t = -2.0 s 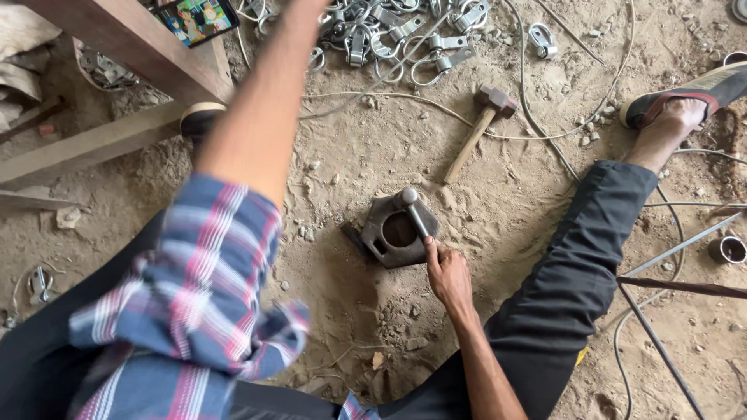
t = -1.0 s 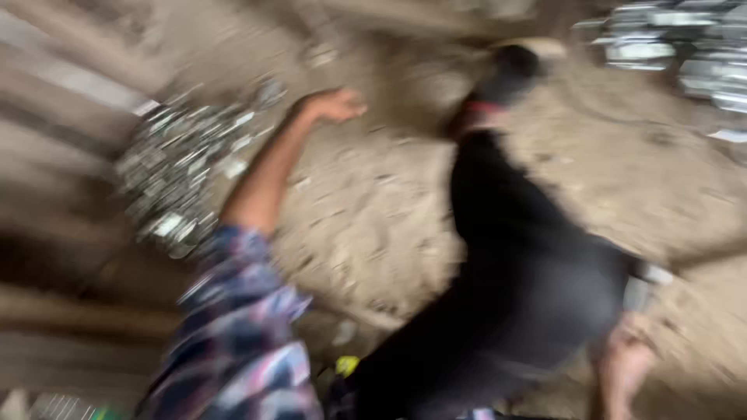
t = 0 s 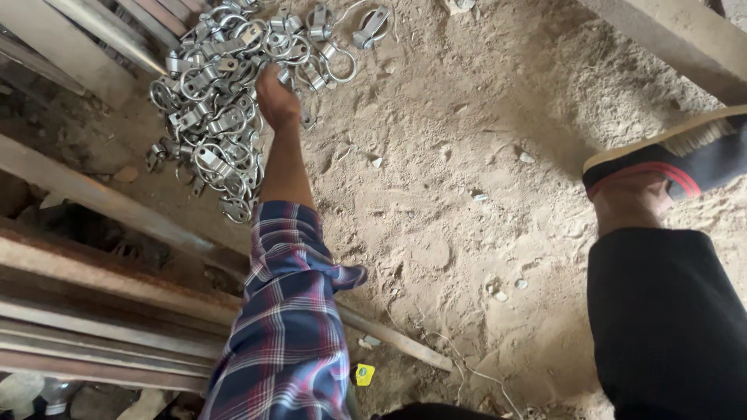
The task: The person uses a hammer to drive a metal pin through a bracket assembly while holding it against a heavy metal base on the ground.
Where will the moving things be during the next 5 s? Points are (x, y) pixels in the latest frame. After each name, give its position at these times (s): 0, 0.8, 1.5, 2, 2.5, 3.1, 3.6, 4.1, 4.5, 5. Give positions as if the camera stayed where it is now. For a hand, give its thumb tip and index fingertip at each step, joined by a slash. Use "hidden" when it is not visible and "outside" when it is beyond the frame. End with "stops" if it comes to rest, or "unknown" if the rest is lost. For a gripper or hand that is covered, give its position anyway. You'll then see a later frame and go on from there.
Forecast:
left hand: (280, 86)/(277, 67) (354, 50)/(345, 29) outside outside outside outside outside outside outside outside
right hand: (668, 166)/(660, 204) (734, 369)/(695, 386) outside outside outside outside outside outside outside outside

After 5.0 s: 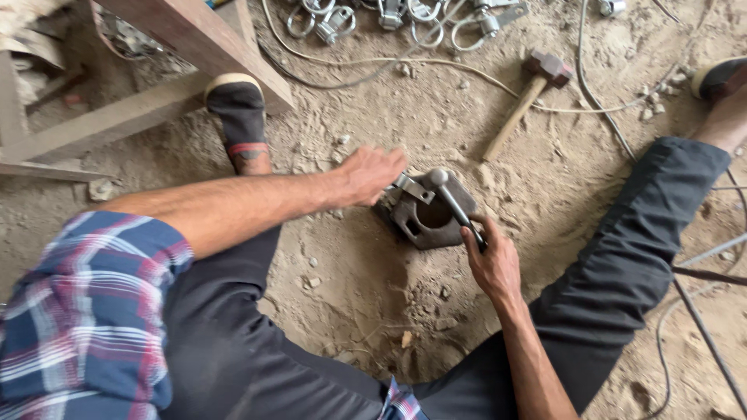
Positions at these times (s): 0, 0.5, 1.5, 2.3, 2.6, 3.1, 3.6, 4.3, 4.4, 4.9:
metal bracket with ring: (405, 183) (405, 168) (405, 169) (397, 177) (401, 180) (401, 181) (394, 187) stops
left hand: (375, 184)/(390, 158) (372, 163)/(388, 144) (377, 166)/(369, 155) (369, 185)/(353, 171) (373, 195)/(359, 171) (372, 187)/(361, 168) (376, 185)/(368, 173) (370, 182)/(358, 168) (369, 182)/(358, 167) (372, 186)/(363, 175)
right hand: (464, 230)/(471, 219) (470, 229)/(473, 201) (464, 233)/(468, 203) (469, 230)/(470, 203) (465, 233)/(463, 206) (468, 234)/(467, 210) (458, 239)/(454, 214) (460, 239)/(459, 213) (464, 239)/(465, 213) (464, 243)/(456, 215)

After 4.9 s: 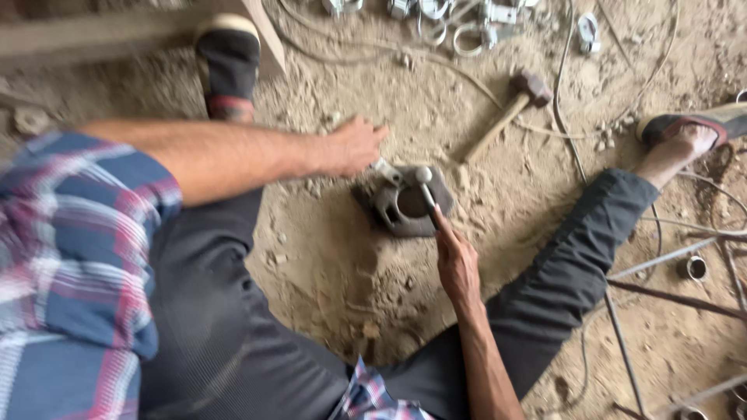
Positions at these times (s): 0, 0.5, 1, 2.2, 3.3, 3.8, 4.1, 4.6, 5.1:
left hand: (356, 161)/(349, 147) (361, 152)/(359, 143) (359, 157)/(353, 141) (361, 166)/(350, 143) (362, 157)/(357, 144) (355, 153)/(354, 145) (351, 155)/(358, 145) (348, 161)/(365, 146) (351, 168)/(357, 156)

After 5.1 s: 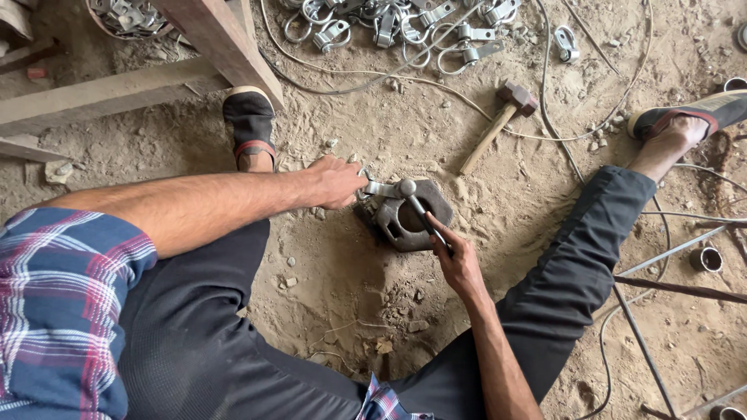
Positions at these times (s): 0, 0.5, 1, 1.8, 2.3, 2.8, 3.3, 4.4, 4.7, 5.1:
left hand: (345, 195)/(350, 182) (350, 193)/(346, 187) (349, 194)/(346, 187) (343, 193)/(348, 185) (344, 196)/(345, 183) (348, 196)/(351, 174) (341, 198)/(349, 177) (340, 197)/(341, 183) (339, 197)/(340, 183) (330, 192)/(332, 186)

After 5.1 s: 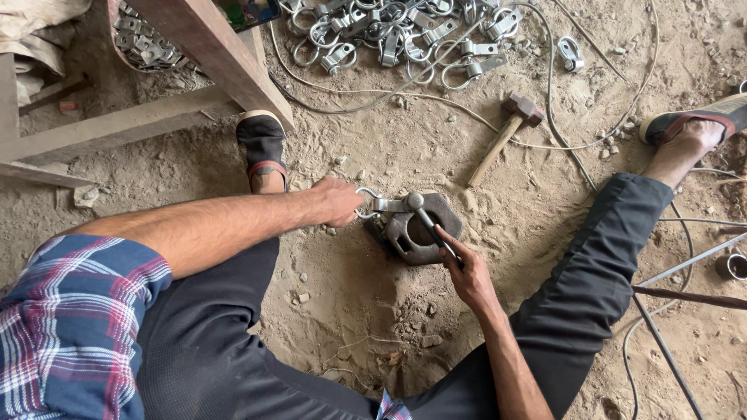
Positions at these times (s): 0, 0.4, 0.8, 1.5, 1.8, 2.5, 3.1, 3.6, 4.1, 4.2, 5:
left hand: (340, 208)/(342, 202) (354, 206)/(349, 197) (366, 212)/(365, 199) (375, 214)/(374, 202) (377, 213)/(372, 201) (366, 210)/(357, 199) (365, 214)/(368, 192) (365, 210)/(363, 196) (361, 208)/(362, 196) stops

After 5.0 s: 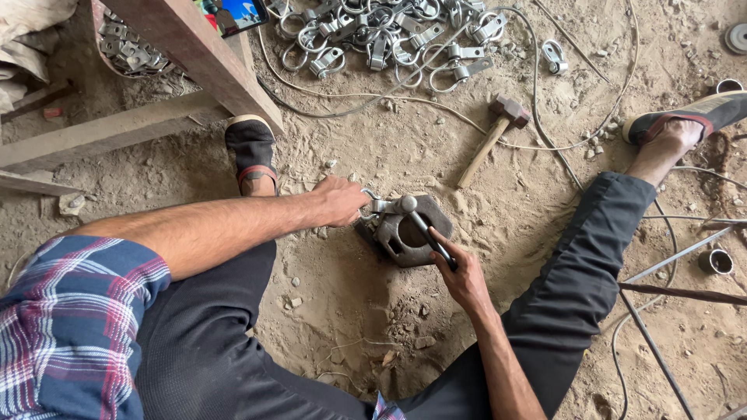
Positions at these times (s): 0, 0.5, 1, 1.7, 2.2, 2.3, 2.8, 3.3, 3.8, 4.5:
left hand: (349, 207)/(352, 199) (353, 211)/(352, 197) (351, 208)/(360, 180) (359, 210)/(354, 182) (352, 215)/(350, 188) (353, 214)/(350, 188) (352, 209)/(354, 175) (350, 210)/(371, 181) (336, 203)/(364, 179) (364, 201)/(389, 179)

